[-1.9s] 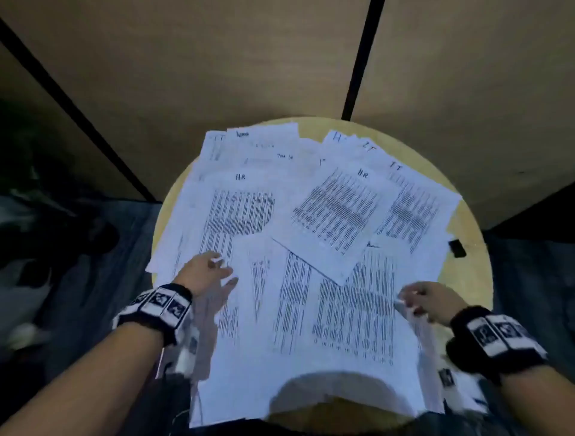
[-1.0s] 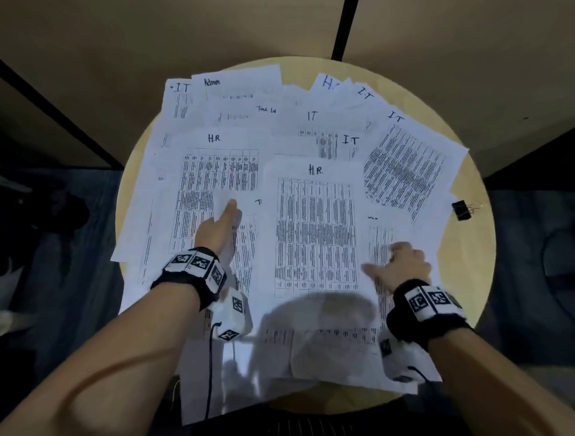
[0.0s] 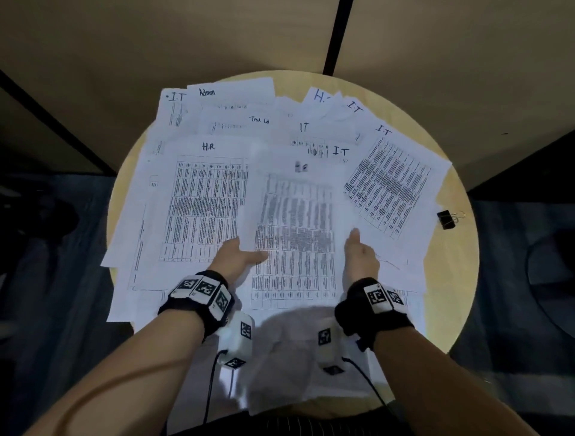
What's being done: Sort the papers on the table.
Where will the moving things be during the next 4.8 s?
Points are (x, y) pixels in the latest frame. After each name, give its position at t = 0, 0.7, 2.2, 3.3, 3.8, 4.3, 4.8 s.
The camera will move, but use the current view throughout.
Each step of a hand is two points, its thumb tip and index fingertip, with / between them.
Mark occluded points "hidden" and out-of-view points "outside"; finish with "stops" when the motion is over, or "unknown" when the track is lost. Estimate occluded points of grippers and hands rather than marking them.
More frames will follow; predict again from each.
printed sheet labeled HR: (295, 241) (329, 222) (342, 217) hidden hidden hidden hidden
printed sheets topped by HR page: (203, 209) (231, 228) (211, 220) (266, 225) (247, 218) (237, 227) (252, 235)
printed sheets topped by IT page: (388, 184) (388, 184) (388, 184) (388, 184) (388, 184) (348, 210) (343, 203)
left hand: (268, 256)/(258, 242) (233, 266)/(231, 242) (181, 224)/(177, 213) (242, 230)/(242, 221) (225, 229)/(198, 229) (208, 239)/(198, 235) (223, 245)/(214, 241)
right hand: (352, 225)/(352, 241) (359, 240)/(367, 249) (369, 247)/(372, 247) (335, 199)/(331, 216) (336, 226)/(346, 226) (357, 273)/(393, 232) (349, 251)/(357, 249)

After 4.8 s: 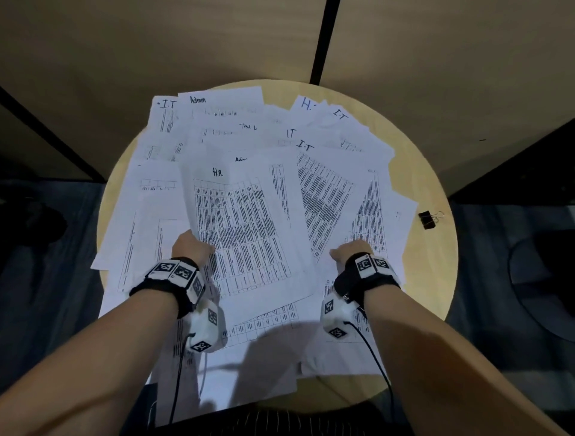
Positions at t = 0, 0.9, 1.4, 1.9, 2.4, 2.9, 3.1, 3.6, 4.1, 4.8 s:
printed sheets topped by IT page: (325, 202) (361, 223) (355, 218) (376, 191) (401, 113) (290, 227) (311, 194) (299, 150) (229, 216) (205, 221)
left hand: (213, 247)/(204, 243) (217, 252)/(205, 247) (218, 252)/(207, 247) (204, 247)/(199, 246) (208, 244)/(203, 239) (193, 192)/(191, 215) (205, 224)/(199, 225) (212, 235)/(208, 232) (213, 211)/(209, 223) (174, 244)/(170, 236)
right hand: (335, 251)/(343, 249) (376, 255)/(399, 253) (352, 249)/(366, 253) (396, 217)/(394, 225) (372, 172)/(380, 184) (339, 253)/(351, 254) (353, 232)/(358, 237) (328, 191)/(356, 199) (289, 255)/(305, 234) (318, 238)/(330, 253)

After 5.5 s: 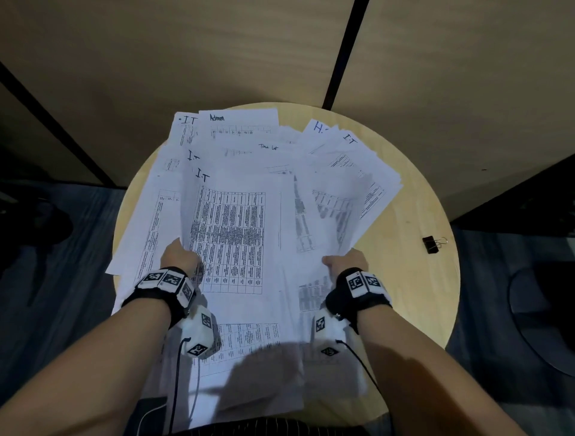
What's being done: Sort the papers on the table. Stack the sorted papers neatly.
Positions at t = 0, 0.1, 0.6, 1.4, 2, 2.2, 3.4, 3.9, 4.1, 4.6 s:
printed sheets topped by IT page: (230, 239) (227, 239) (237, 243) (241, 234) hidden hidden hidden hidden hidden hidden
paper stack with unlabeled table page on top: (307, 214) (310, 212) (335, 213) (351, 119) (265, 233) (263, 239) (314, 129) (297, 180) (293, 178) (289, 185)
left hand: (194, 258)/(190, 251) (192, 257)/(185, 249) (205, 262)/(196, 252) (220, 252)/(213, 245) (223, 241)/(207, 238) (220, 254)/(203, 240) (260, 120)/(247, 135) (277, 169)/(242, 134) (263, 172)/(255, 157) (264, 181)/(249, 149)
right hand: (326, 260)/(337, 260) (344, 256)/(350, 260) (379, 252)/(382, 250) (401, 197)/(401, 186) (344, 255)/(346, 253) (348, 255)/(346, 252) (348, 167)/(357, 169) (321, 180)/(344, 165) (326, 179)/(335, 180) (330, 162)/(363, 144)

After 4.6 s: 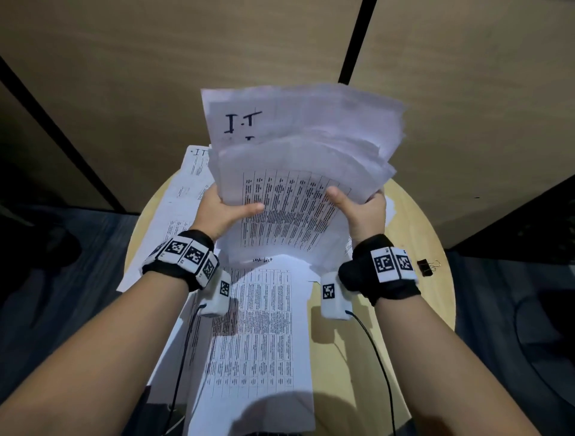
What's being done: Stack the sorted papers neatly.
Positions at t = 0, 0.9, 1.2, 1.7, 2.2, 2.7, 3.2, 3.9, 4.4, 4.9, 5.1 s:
paper stack with unlabeled table page on top: (287, 209) (260, 193) (193, 278) (200, 307) (217, 300) (218, 289) (213, 290) (218, 293) (234, 281) stops
printed sheets labeled Task List: (253, 331) (253, 331) (253, 331) (257, 292) (288, 310) (295, 311) (295, 316) (290, 305) (317, 265) (312, 254) (310, 250)
left hand: (265, 205)/(253, 178) (223, 181)/(219, 172) (158, 259)/(157, 260) (163, 297)/(153, 299) (182, 276)/(175, 277) (186, 270)/(173, 269) (181, 270)/(170, 269) (183, 276)/(170, 275) (200, 267)/(187, 266) (202, 271)/(187, 272) (202, 271)/(188, 272)
right hand: (323, 189)/(352, 174) (322, 177)/(372, 145) (311, 300)/(318, 298) (277, 310)/(291, 306) (313, 266)/(339, 263) (352, 314)/(352, 314) (349, 317)/(361, 306) (318, 295)/(337, 292) (346, 272)/(353, 269) (335, 282)/(343, 263) (337, 262)/(350, 261)

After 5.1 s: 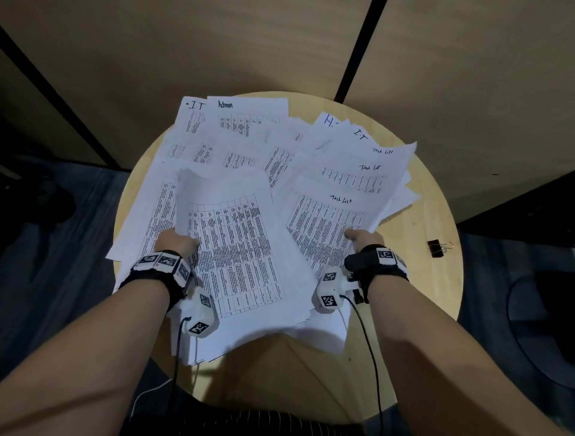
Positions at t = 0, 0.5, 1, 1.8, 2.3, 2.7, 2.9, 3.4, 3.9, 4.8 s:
paper stack with unlabeled table page on top: (234, 257) (240, 257) (201, 240) hidden hidden hidden hidden hidden hidden hidden
printed sheets labeled Task List: (323, 236) (356, 187) (301, 241) (235, 272) (224, 269) (239, 259) (249, 257) (248, 259) (248, 261) (247, 264)
paper stack with upside-down HR page on top: (280, 167) (280, 167) (280, 167) (280, 167) (276, 183) (288, 172) (294, 167) (288, 156) (295, 163) (307, 167)
left hand: (199, 241)/(184, 241) (204, 242)/(188, 241) (201, 245)/(194, 248) (184, 240)/(159, 239) (168, 249)/(174, 259) (184, 232)/(182, 231) (191, 230)/(190, 230) (193, 231)/(191, 229) (192, 232)/(190, 230) (196, 238)/(190, 241)
right hand: (344, 238)/(357, 237) (375, 153)/(383, 136) (322, 207)/(334, 212) (312, 239)/(317, 235) (290, 238)/(299, 241) unknown

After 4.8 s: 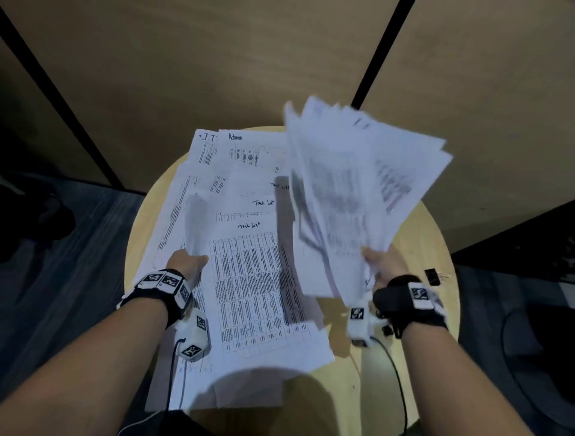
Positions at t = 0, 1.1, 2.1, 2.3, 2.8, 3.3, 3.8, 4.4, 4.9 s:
paper stack with upside-down HR page on top: (340, 198) (248, 269) (232, 254) (250, 256) (269, 269) (273, 260) (280, 264) (329, 195) (353, 232)
left hand: (207, 259)/(199, 262) (221, 253)/(205, 277) (199, 250)/(172, 242) (220, 251)/(195, 238) (243, 263)/(223, 251) (239, 248)/(228, 241) (259, 253)/(240, 236) (277, 194)/(276, 177) (309, 238)/(307, 194)
right hand: (359, 248)/(358, 245) (285, 318)/(304, 311) (300, 261)/(311, 267) (293, 264)/(310, 277) (302, 289)/(314, 287) (308, 275)/(310, 270) (313, 276)/(322, 269) (373, 213)/(379, 205) (418, 245)/(412, 230)

